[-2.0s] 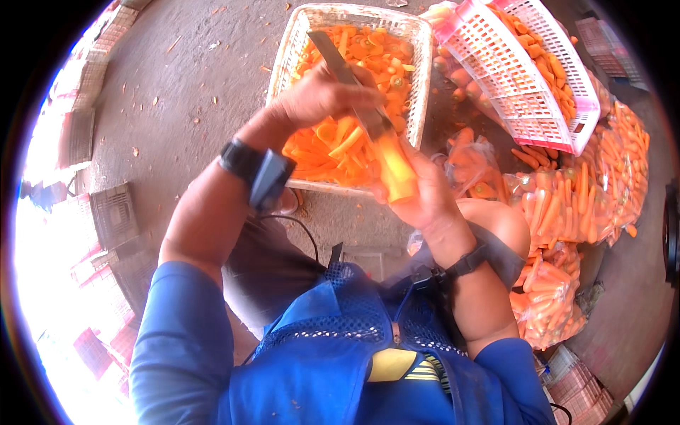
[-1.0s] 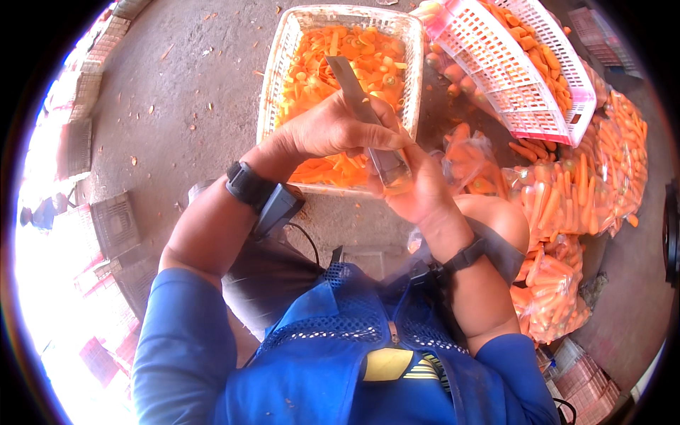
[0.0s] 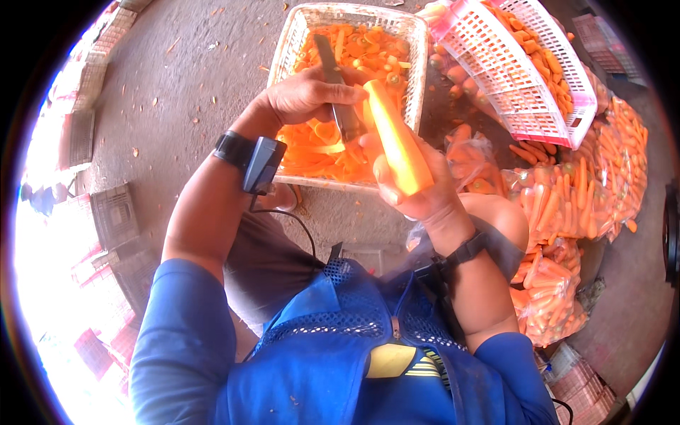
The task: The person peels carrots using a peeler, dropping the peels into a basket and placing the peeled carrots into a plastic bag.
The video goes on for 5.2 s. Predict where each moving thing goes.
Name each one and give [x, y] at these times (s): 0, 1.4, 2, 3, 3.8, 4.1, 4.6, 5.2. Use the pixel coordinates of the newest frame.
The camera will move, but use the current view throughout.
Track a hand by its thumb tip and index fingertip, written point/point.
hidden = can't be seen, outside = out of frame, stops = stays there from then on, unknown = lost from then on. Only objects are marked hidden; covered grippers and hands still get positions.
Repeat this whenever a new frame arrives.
metal peeler knife: [337, 87] [300, 44] [346, 109] [355, 76] [333, 69] [340, 64] [354, 96] [358, 73]
carrot: [396, 138] [394, 135] [419, 116] [410, 151] [406, 151] [411, 150] [437, 158] [468, 114]
left hand: [363, 92]/[372, 91] [334, 40]/[336, 44] [375, 118]/[380, 111] [384, 80]/[384, 83] [359, 58]/[367, 68] [365, 52]/[372, 61] [383, 115]/[409, 92] [385, 93]/[394, 101]
right hand: [418, 125]/[376, 121] [412, 147]/[388, 144] [438, 118]/[418, 105] [403, 158]/[418, 144] [391, 157]/[386, 153] [408, 167]/[398, 164] [467, 168]/[435, 185] [455, 126]/[442, 136]

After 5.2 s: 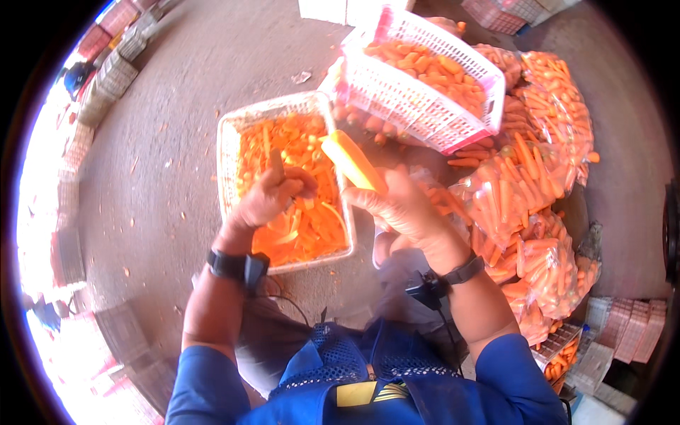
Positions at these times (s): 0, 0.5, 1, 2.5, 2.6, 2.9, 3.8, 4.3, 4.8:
metal peeler knife: [277, 172] [401, 143] [452, 87] [288, 142] [277, 156] [271, 186] [282, 196] [306, 175] [283, 226]
carrot: [361, 172] [433, 129] [471, 91] hidden hidden hidden hidden hidden hidden
carrot: hidden hidden hidden hidden hidden hidden [444, 213] [478, 173] [318, 200]
left hand: [303, 181]/[313, 184] [405, 161]/[406, 161] [451, 92]/[441, 91] [321, 157]/[324, 159] [292, 174]/[293, 175] [280, 200]/[281, 201] [291, 206]/[293, 206] [317, 189]/[324, 186] [287, 226]/[287, 220]
right hand: [350, 190]/[352, 198] [429, 134]/[421, 137] [462, 113]/[460, 111] [501, 136]/[493, 135] [495, 166]/[487, 168] [435, 253]/[436, 250] [438, 214]/[449, 208] [470, 148]/[459, 143] [313, 218]/[314, 194]

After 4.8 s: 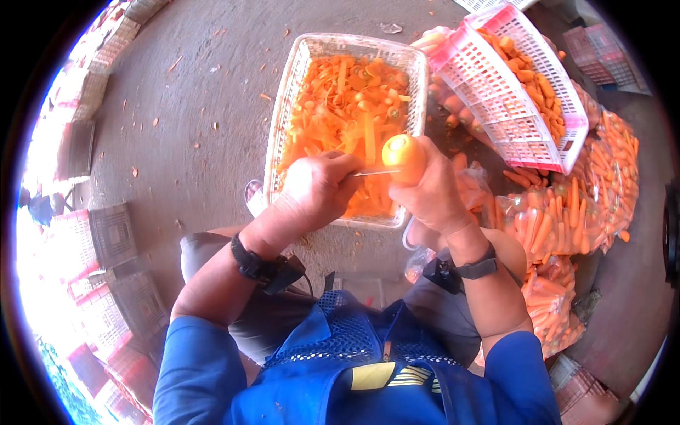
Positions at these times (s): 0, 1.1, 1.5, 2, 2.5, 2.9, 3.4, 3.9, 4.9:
metal peeler knife: [353, 174] [371, 172] [358, 168] [373, 181] [357, 167] [343, 151] [333, 148] [314, 96] [375, 144]
carrot: [404, 161] [401, 180] [405, 178] [403, 170] [410, 167] [410, 154] [387, 154] [420, 151] [395, 184]
left hand: [358, 175]/[359, 170] [364, 171]/[367, 167] [355, 172]/[359, 164] [358, 183]/[365, 173] [362, 172]/[358, 178] [360, 153]/[372, 154] [337, 153]/[338, 152] [349, 105]/[355, 104] [413, 163]/[402, 170]
right hand: [391, 178]/[401, 154] [393, 196]/[398, 169] [393, 191]/[404, 165] [389, 186]/[406, 157] [383, 190]/[396, 158] [394, 171]/[405, 132] [396, 193]/[399, 177] [420, 154]/[405, 149] [408, 159]/[377, 156]

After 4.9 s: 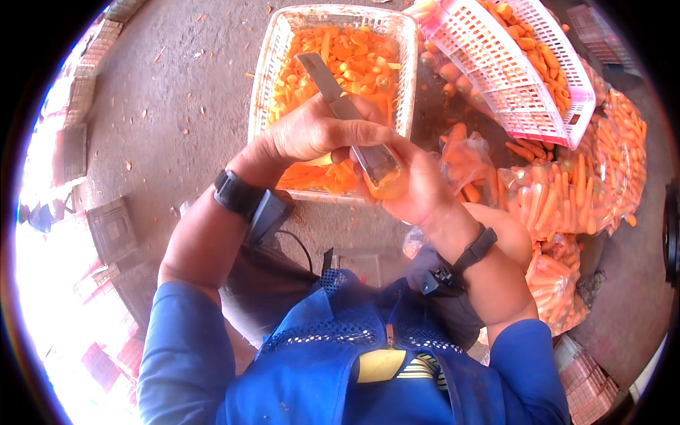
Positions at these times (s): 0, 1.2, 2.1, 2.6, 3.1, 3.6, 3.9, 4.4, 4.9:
metal peeler knife: [348, 117] [344, 125] [365, 134] [272, 61] [363, 134] [266, 54] [336, 102] [351, 120] [326, 92]
carrot: [377, 159] [373, 167] [392, 176] [378, 157] [391, 179] [381, 158] [391, 147] [379, 163] [381, 152]
left hand: [392, 136]/[382, 144] [383, 152]/[382, 153] [395, 163]/[400, 155] [310, 60]/[307, 64] [399, 166]/[399, 162] [307, 52]/[304, 56] [377, 118]/[373, 121] [387, 136]/[380, 141] [366, 102]/[361, 108]
right hand: [390, 131]/[356, 129] [388, 129]/[354, 134] [398, 130]/[361, 128] [402, 138]/[368, 148] [400, 131]/[368, 131] [401, 137]/[368, 143] [413, 128]/[376, 129] [400, 122]/[358, 122] [402, 127]/[368, 135]

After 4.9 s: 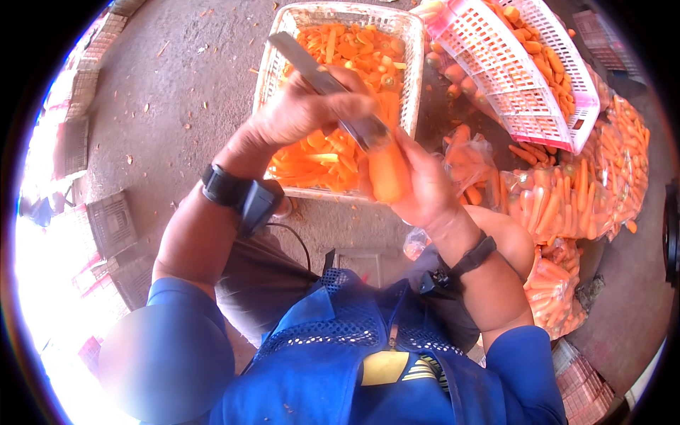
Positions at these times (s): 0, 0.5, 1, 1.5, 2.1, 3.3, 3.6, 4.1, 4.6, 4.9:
metal peeler knife: [329, 89] [272, 54] [345, 101] [307, 70] [298, 59] [274, 44] [323, 71] [341, 94] [304, 60] [366, 127]
carrot: [384, 152] [387, 149] [385, 164] [394, 150] [385, 156] [391, 147] [402, 138] [383, 161] [398, 140] [389, 164]
left hand: [370, 101]/[364, 107] [315, 53]/[318, 61] [384, 121]/[376, 126] [352, 76]/[351, 83] [332, 60]/[330, 63] [313, 38]/[312, 45] [367, 77]/[366, 86] [371, 109]/[374, 103] [345, 60]/[345, 70] [405, 157]/[404, 156]
right hand: [405, 126]/[371, 135] [408, 136]/[369, 142] [407, 135]/[370, 141] [418, 131]/[380, 140] [412, 139]/[378, 145] [419, 135]/[385, 137] [421, 130]/[390, 131] [399, 141]/[365, 145] [421, 128]/[386, 129] [410, 130]/[372, 134]

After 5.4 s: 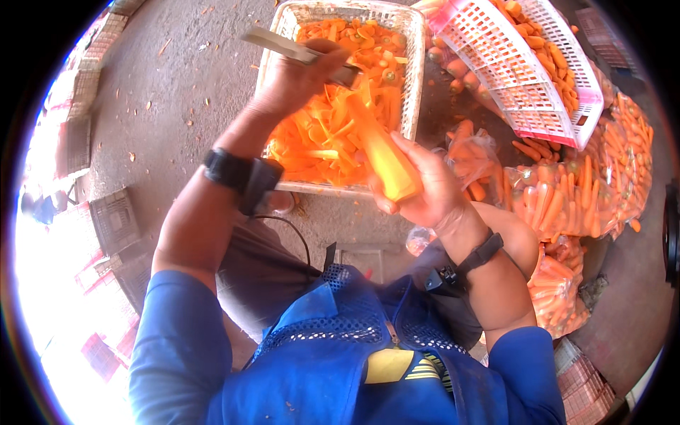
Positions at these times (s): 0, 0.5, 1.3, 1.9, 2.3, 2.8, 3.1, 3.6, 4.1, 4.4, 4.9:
metal peeler knife: [302, 55] [351, 119] [313, 71] [311, 66] [281, 46] [271, 43] [356, 90] [292, 61] [331, 66] [374, 135] [455, 60]
carrot: [382, 150] [409, 119] [397, 155] [406, 162] [406, 161] [411, 161] [389, 173] [393, 151] [409, 138] [406, 132] [599, 114]
left hand: [342, 56]/[346, 56] [384, 113]/[390, 126] [349, 77]/[355, 81] [351, 58]/[361, 68] [330, 50]/[334, 49] [316, 42]/[322, 41] [393, 116]/[400, 78] [329, 54]/[340, 60] [335, 87]/[332, 91] [370, 151]/[366, 144] [465, 74]/[468, 74]
right hand: [402, 131]/[365, 148] [383, 139]/[384, 116] [388, 171]/[397, 141] [388, 168]/[385, 164] [388, 172]/[380, 157] [391, 172]/[384, 160] [397, 145]/[368, 171] [373, 169]/[367, 165] [382, 145]/[380, 138] [392, 130]/[385, 133] [591, 121]/[578, 123]

